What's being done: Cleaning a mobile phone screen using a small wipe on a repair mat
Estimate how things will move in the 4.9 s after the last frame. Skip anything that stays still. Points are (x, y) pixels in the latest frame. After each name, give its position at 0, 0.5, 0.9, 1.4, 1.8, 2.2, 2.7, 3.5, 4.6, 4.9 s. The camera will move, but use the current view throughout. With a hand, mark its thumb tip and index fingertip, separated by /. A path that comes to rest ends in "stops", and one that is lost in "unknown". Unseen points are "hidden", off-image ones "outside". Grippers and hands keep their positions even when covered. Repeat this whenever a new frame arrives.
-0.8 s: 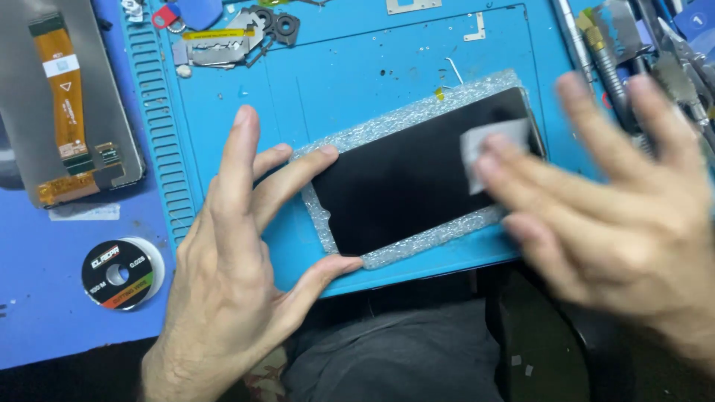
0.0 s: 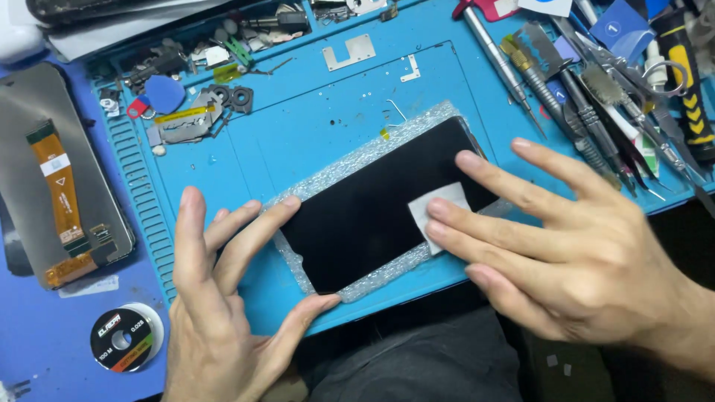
small white square wipe: (441, 217) (460, 208) (460, 198) (433, 196) (458, 138) (423, 178) (437, 172) (406, 206) (308, 267) (299, 238)
left hand: (340, 296)/(194, 197) (338, 297)/(198, 193) (341, 298)/(203, 193) (340, 297)/(201, 198) (342, 298)/(201, 202) (342, 298)/(201, 204) (343, 296)/(204, 202) (343, 298)/(204, 204) (341, 295)/(209, 211) (348, 299)/(208, 211)
right hand: (479, 260)/(440, 215) (492, 250)/(449, 210) (503, 241)/(455, 196) (474, 242)/(432, 197) (461, 203)/(430, 158) (453, 214)/(414, 178) (462, 200)/(423, 171) (434, 238)/(391, 206) (343, 302)/(299, 270) (338, 282)/(295, 254)

